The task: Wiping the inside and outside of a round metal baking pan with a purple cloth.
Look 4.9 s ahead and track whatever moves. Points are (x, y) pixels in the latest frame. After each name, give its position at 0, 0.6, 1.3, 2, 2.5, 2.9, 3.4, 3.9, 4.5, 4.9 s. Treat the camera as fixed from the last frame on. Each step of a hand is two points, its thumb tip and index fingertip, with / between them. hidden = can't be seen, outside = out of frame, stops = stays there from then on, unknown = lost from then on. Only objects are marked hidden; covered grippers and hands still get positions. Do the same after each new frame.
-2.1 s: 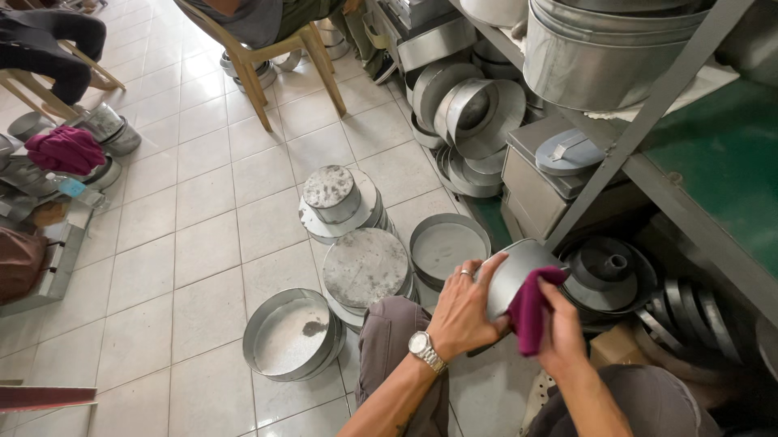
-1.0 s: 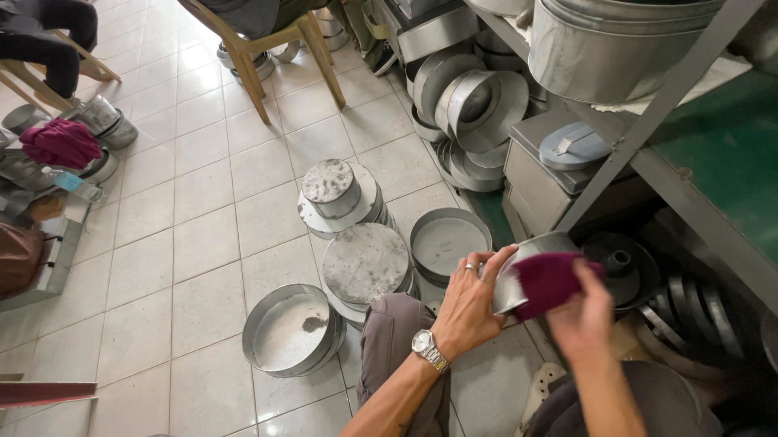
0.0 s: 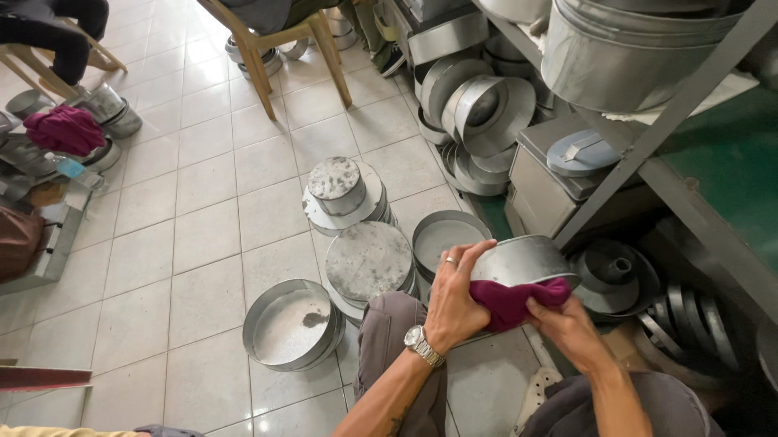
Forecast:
round metal baking pan: (520, 274) (500, 280) (530, 286) (525, 284) (516, 279) (516, 280) (515, 272) (526, 263) (529, 265) (535, 278)
purple cloth: (517, 300) (545, 314) (541, 308) (526, 304) (511, 302) (524, 293) (524, 291) (553, 288) (536, 307) (539, 309)
left hand: (474, 308)/(494, 250) (474, 285)/(462, 240) (529, 302)/(506, 256) (511, 290)/(492, 249) (492, 275)/(471, 243) (504, 280)/(479, 246) (504, 281)/(478, 245) (515, 294)/(497, 257) (527, 308)/(499, 249) (522, 327)/(493, 244)
right hand: (528, 307)/(525, 299) (552, 305)/(542, 287) (557, 291)/(545, 268) (548, 284)/(549, 275) (530, 288)/(515, 282) (537, 288)/(523, 278) (540, 284)/(532, 289) (589, 277)/(574, 259) (534, 291)/(532, 289) (539, 305)/(544, 289)

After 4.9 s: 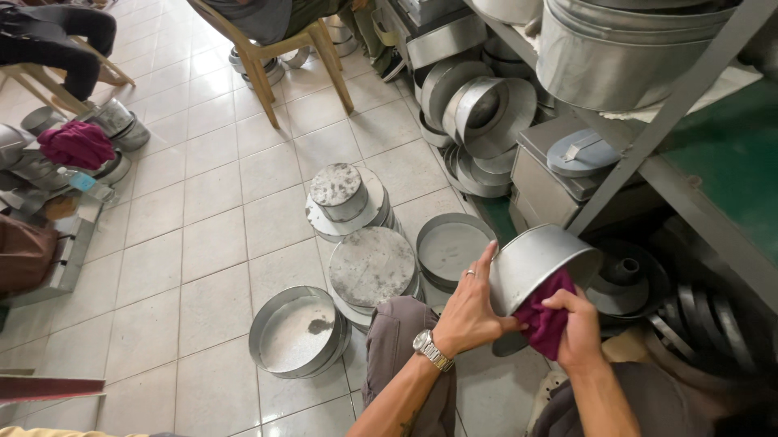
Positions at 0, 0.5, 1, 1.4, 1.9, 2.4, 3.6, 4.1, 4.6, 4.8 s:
purple cloth: (545, 313) (548, 318) (555, 316) (553, 318) (550, 321) (531, 334) (542, 324) (541, 326) (574, 317) (535, 333)
left hand: (526, 333)/(495, 248) (507, 335)/(502, 254) (511, 341)/(510, 259) (505, 339)/(514, 264) (506, 337)/(518, 265) (496, 331)/(518, 260) (511, 331)/(519, 262) (495, 324)/(515, 258) (510, 330)/(530, 264) (503, 328)/(522, 256)
right hand: (545, 308)/(550, 293) (562, 298)/(563, 286) (577, 303)/(578, 293) (569, 303)/(571, 293) (559, 306)/(565, 297) (529, 323)/(531, 303) (545, 318)/(549, 299) (544, 316)/(548, 293) (595, 300)/(587, 275) (534, 323)/(535, 289)

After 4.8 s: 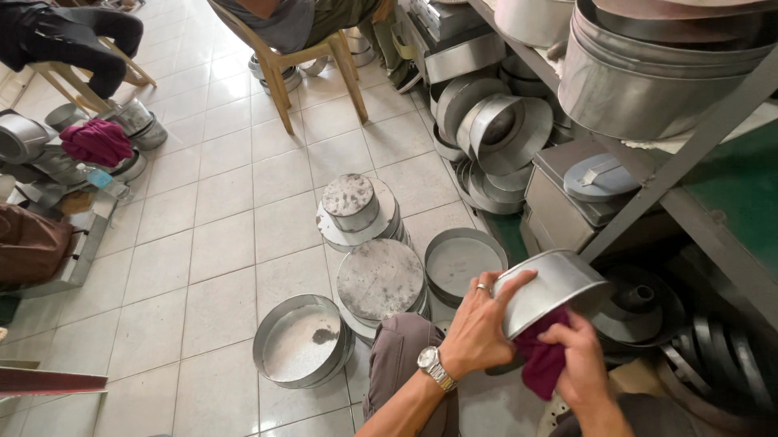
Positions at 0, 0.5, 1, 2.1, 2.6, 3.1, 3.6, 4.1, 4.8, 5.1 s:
round metal baking pan: (548, 303) (546, 309) (554, 309) (548, 301) (566, 318) (548, 319) (529, 302) (540, 321) (531, 314) (539, 318)
purple cloth: (542, 353) (569, 339) (572, 335) (567, 329) (568, 319) (542, 334) (538, 314) (540, 307) (514, 334) (539, 352)
left hand: (510, 348)/(533, 277) (532, 350)/(534, 282) (520, 351)/(535, 284) (514, 344)/(518, 274) (542, 347)/(528, 278) (527, 330)/(508, 270) (492, 290)/(469, 247) (489, 293)/(478, 257) (494, 296)/(475, 260) (499, 296)/(481, 259)
right hand: (541, 343)/(543, 308) (580, 326)/(581, 308) (593, 324)/(594, 308) (590, 325)/(598, 308) (576, 318)/(587, 286) (540, 318)/(543, 325) (542, 321)/(535, 295) (534, 349)/(524, 303) (492, 372)/(480, 345) (574, 341)/(559, 326)

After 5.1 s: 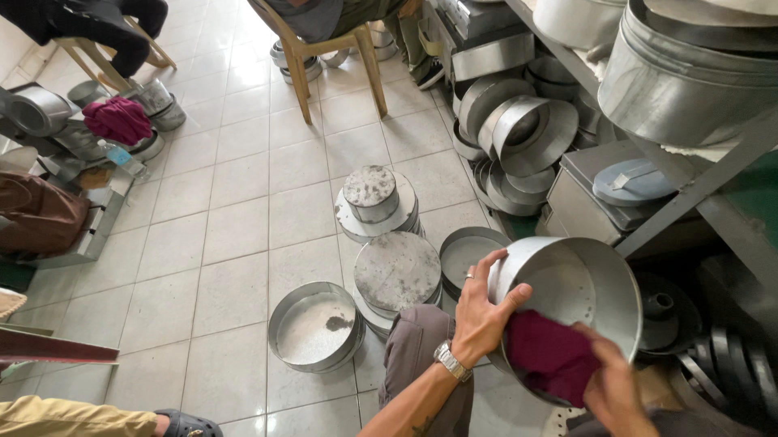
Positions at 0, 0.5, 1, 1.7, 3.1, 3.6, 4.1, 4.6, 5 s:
round metal baking pan: (565, 318) (572, 325) (564, 314) (548, 304) (546, 309) (540, 378) (544, 342) (525, 329) (519, 329)
purple cloth: (553, 356) (560, 346) (582, 334) (638, 304) (538, 382) (598, 387) (624, 319) (626, 307) (606, 321)
left hand: (528, 293)/(508, 258) (532, 292)/(513, 263) (523, 289)/(504, 255) (507, 285)/(491, 250) (506, 279)/(486, 257) (552, 330)/(540, 336) (534, 330)/(523, 342) (527, 307)/(506, 319) (510, 299)/(516, 305)
right hand: (590, 347)/(575, 331) (581, 347)/(568, 323) (590, 339)/(589, 313) (667, 313)/(664, 292) (514, 379)/(493, 357) (555, 394)/(539, 372) (634, 321)/(626, 296) (678, 309)/(662, 296) (620, 319)/(622, 308)

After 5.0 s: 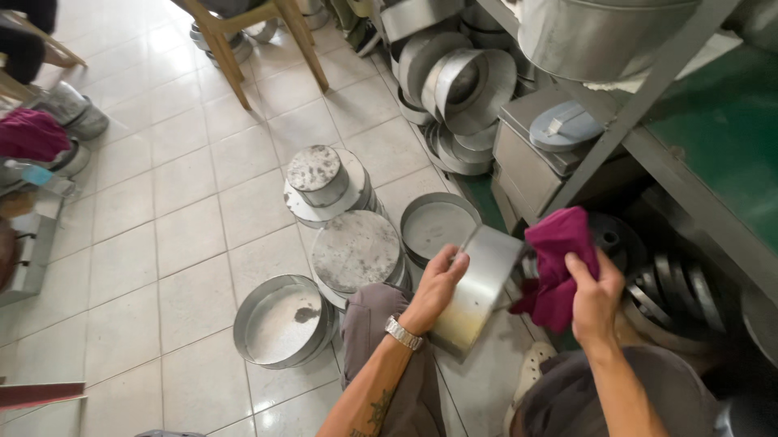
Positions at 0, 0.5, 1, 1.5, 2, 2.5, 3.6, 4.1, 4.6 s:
round metal baking pan: (477, 289) (478, 298) (494, 287) (467, 317) (516, 286) (529, 283) (514, 318) (521, 313) (521, 305)
purple cloth: (557, 267) (516, 263) (536, 257) (501, 268) (545, 315) (593, 263) (585, 318) (583, 324) (589, 325)
left hand: (464, 261)/(471, 266) (467, 259)/(458, 281) (481, 267)/(465, 290) (468, 285)/(474, 280) (486, 275)/(464, 298) (474, 280)/(461, 303) (509, 294)/(482, 310) (508, 279)/(494, 299) (487, 267)/(473, 285)
right hand: (569, 262)/(570, 252) (519, 277)/(506, 249) (565, 249)/(539, 233) (504, 298)/(481, 276) (595, 254)/(565, 253) (634, 263)/(601, 245) (542, 263)/(568, 290) (559, 267)/(588, 296) (573, 263)/(598, 297)

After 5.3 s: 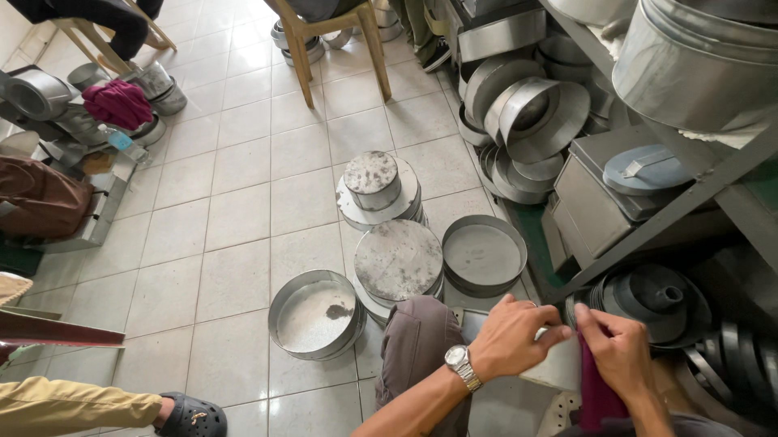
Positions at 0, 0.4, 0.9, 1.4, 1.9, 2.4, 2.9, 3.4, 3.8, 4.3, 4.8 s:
round metal baking pan: (541, 352) (548, 345) (535, 352) (542, 340) (529, 325) (531, 326) (554, 320) (512, 356) (525, 356) (574, 331) (540, 329)
purple cloth: (598, 382) (615, 390) (595, 386) (658, 323) (637, 319) (576, 324) (611, 321) (550, 327) (595, 325) (597, 360) (586, 303)
left hand: (572, 338)/(551, 342) (564, 325)/(551, 330) (575, 346)/(565, 335) (544, 319)/(538, 332) (521, 301)/(518, 310) (522, 297)/(513, 313) (528, 302)/(523, 317) (536, 301)/(517, 324) (546, 307)/(524, 328) (523, 312)/(545, 310) (534, 301)/(521, 321)
right hand: (580, 315)/(602, 350) (603, 310)/(625, 348) (572, 312)/(585, 344) (761, 345)/(699, 306) (674, 327)/(676, 310) (590, 327)/(580, 283) (613, 308)/(626, 287) (559, 338)/(544, 306) (597, 351)/(567, 316) (658, 330)/(637, 321) (605, 332)/(575, 298)

